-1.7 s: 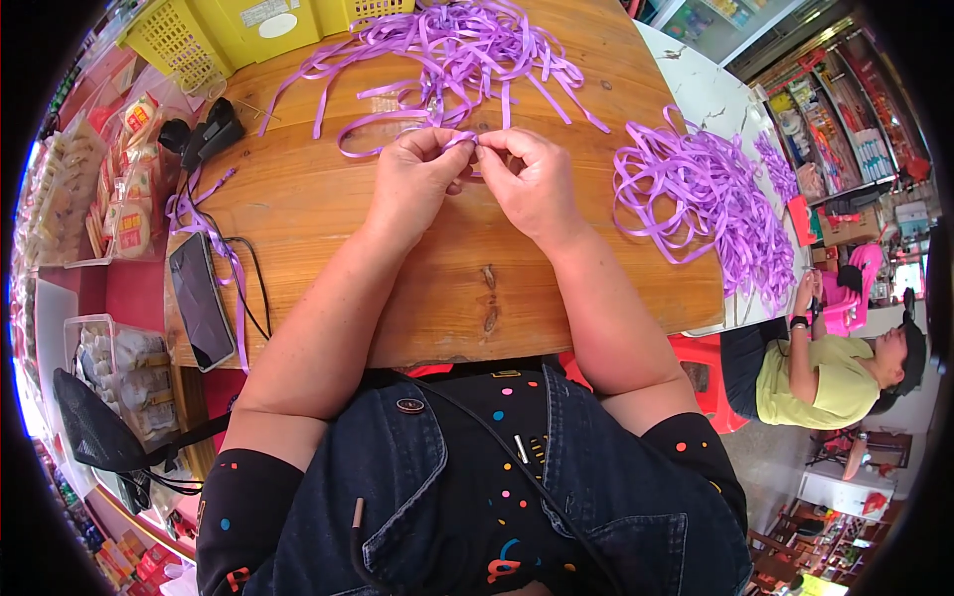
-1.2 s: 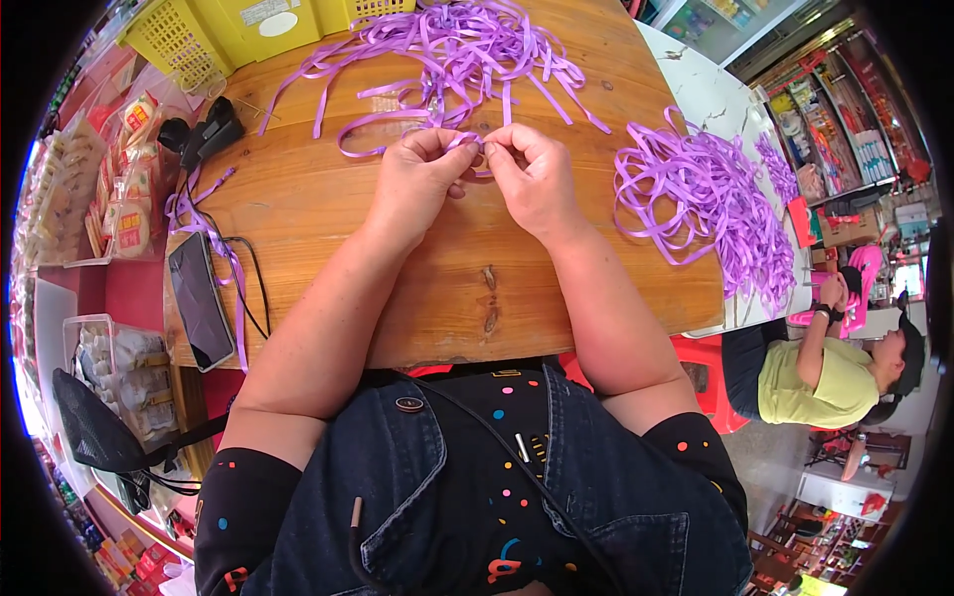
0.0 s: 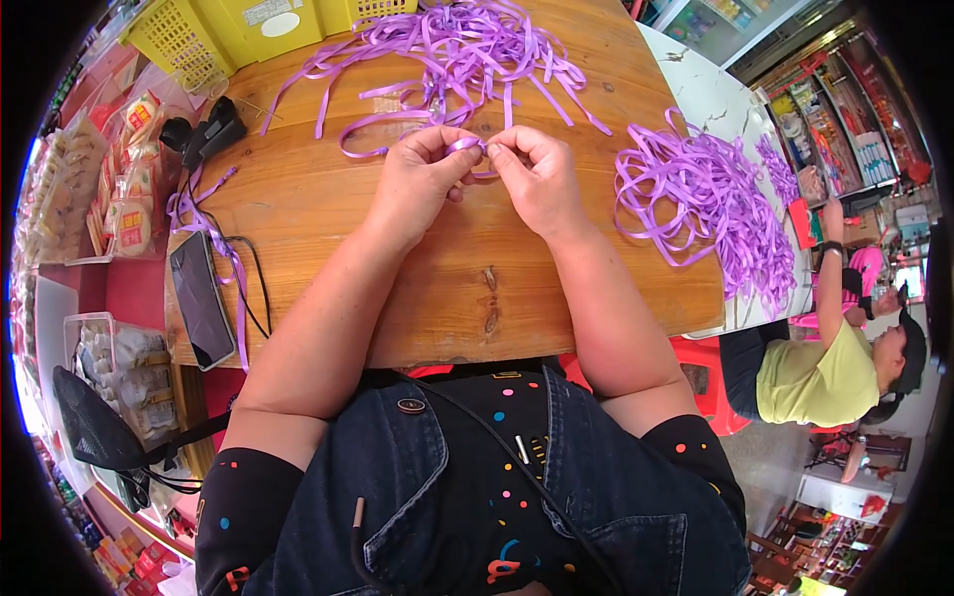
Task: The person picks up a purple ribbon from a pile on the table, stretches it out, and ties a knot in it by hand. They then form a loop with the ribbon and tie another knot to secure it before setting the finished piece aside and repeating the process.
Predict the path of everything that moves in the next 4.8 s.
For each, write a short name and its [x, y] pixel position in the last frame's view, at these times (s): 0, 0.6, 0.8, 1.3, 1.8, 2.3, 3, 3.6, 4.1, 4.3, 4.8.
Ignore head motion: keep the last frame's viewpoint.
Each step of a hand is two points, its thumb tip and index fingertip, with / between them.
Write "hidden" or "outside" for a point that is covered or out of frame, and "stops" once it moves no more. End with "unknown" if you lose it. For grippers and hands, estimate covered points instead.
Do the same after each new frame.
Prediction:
right hand: [492, 148]/[487, 155] [492, 146]/[495, 147] [487, 147]/[489, 148] [490, 148]/[493, 149] [497, 146]/[502, 147] [496, 147]/[500, 148] [500, 144]/[497, 135] [500, 143]/[499, 138] [492, 148]/[490, 144] [494, 149]/[493, 147] [498, 146]/[492, 135]

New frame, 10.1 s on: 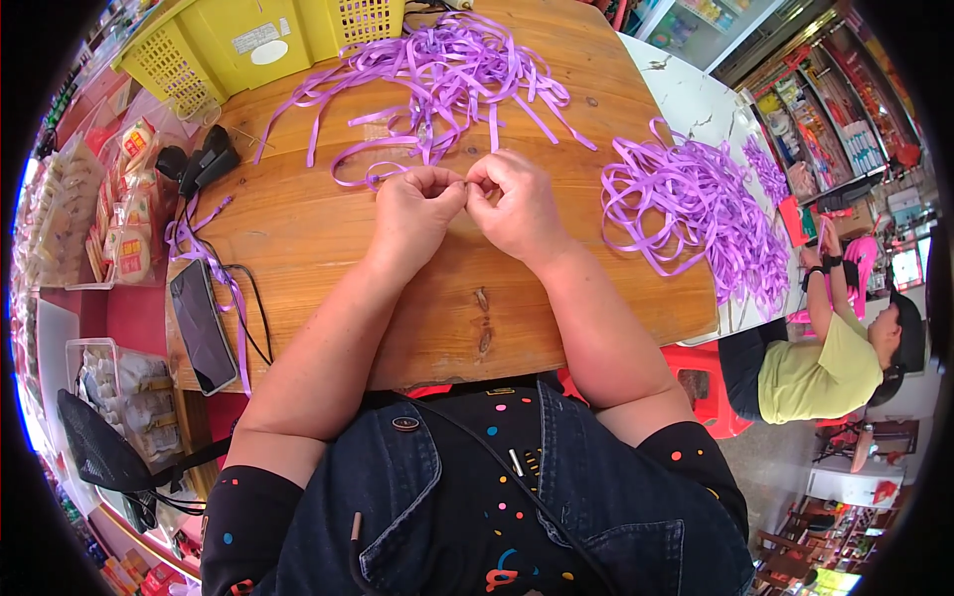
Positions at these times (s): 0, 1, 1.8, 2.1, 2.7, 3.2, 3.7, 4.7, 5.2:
purple ribbon: [465, 182] [464, 173] [478, 167] [484, 159] [462, 160] [464, 177] [484, 162] [394, 179] [414, 193]
left hand: [460, 184]/[461, 188] [459, 170]/[462, 176] [462, 177]/[460, 183] [452, 176]/[450, 177] [453, 176]/[455, 149] [461, 184]/[461, 161] [419, 170]/[415, 170] [130, 203]/[141, 189] [107, 234]/[109, 212]
right hand: [475, 183]/[479, 183] [473, 175]/[467, 164] [509, 157]/[502, 156] [577, 125]/[571, 121] [589, 129]/[595, 110] [481, 178]/[474, 167] [607, 158]/[606, 146] [687, 226]/[687, 222] [680, 218]/[680, 215]

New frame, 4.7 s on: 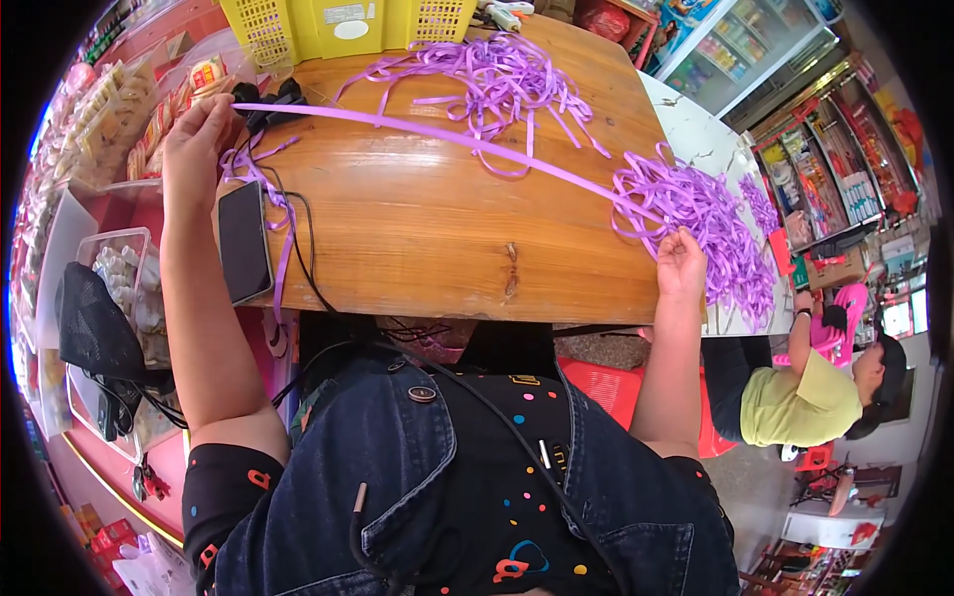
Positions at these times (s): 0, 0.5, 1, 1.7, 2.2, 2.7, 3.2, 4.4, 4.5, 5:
purple ribbon: [462, 139] [478, 150] [491, 223] [464, 200] [457, 199] [456, 199] [454, 196] [445, 197] [442, 197] [520, 291]
left hand: [221, 101]/[233, 95] [181, 126]/[188, 110] [273, 117]/[289, 106] [485, 223]/[502, 214] [490, 235]/[504, 227] [493, 240]/[502, 234] [494, 246]/[500, 240] [489, 241]/[496, 238] [488, 239]/[492, 238] [493, 279]/[499, 252]
right hand: [682, 229]/[682, 226] [676, 220]/[676, 217] [664, 209]/[668, 204] [518, 238]/[517, 225] [519, 241]/[519, 230] [518, 246]/[515, 238] [516, 252]/[515, 244] [516, 246]/[518, 241] [529, 239]/[530, 233] [598, 214]/[601, 199]

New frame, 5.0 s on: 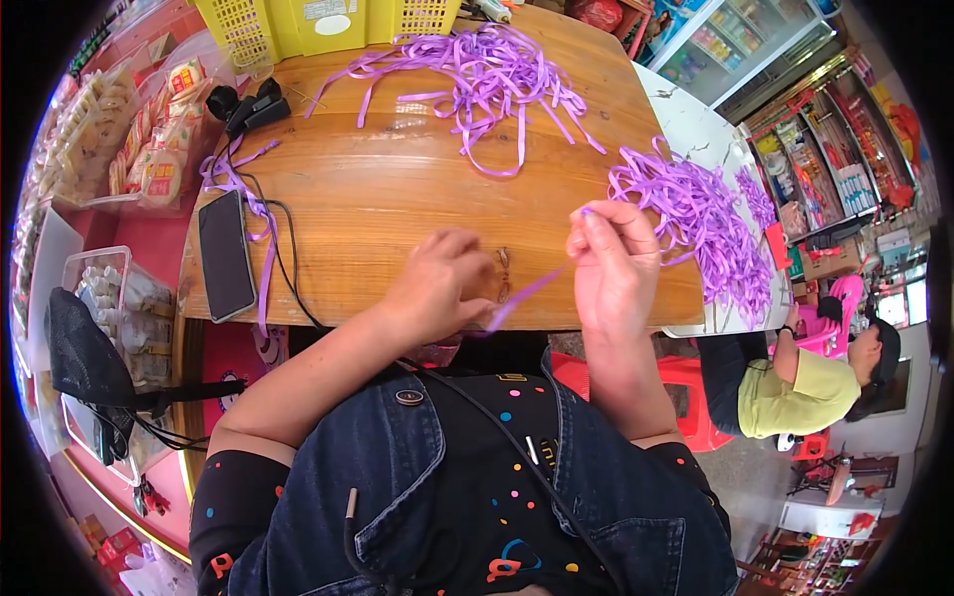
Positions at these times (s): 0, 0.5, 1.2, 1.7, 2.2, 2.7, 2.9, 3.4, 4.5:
purple ribbon: [510, 304] [537, 288] [475, 156] [466, 169] [465, 185] [490, 242] [500, 242] [499, 240] [500, 252]
left hand: [482, 286]/[487, 257] [538, 316]/[532, 327] [220, 100]/[227, 126] [207, 123]/[222, 121] [222, 140]/[248, 126] [385, 162]/[409, 155] [454, 199]/[473, 199] [485, 236]/[494, 228] [489, 252]/[492, 252]
right hand: [593, 220]/[596, 204] [638, 207]/[637, 195] [688, 229]/[688, 228] [688, 224]/[688, 223] [687, 224]/[687, 222] [626, 211]/[627, 204] [560, 232]/[562, 221] [511, 249]/[509, 240] [511, 258]/[509, 253]

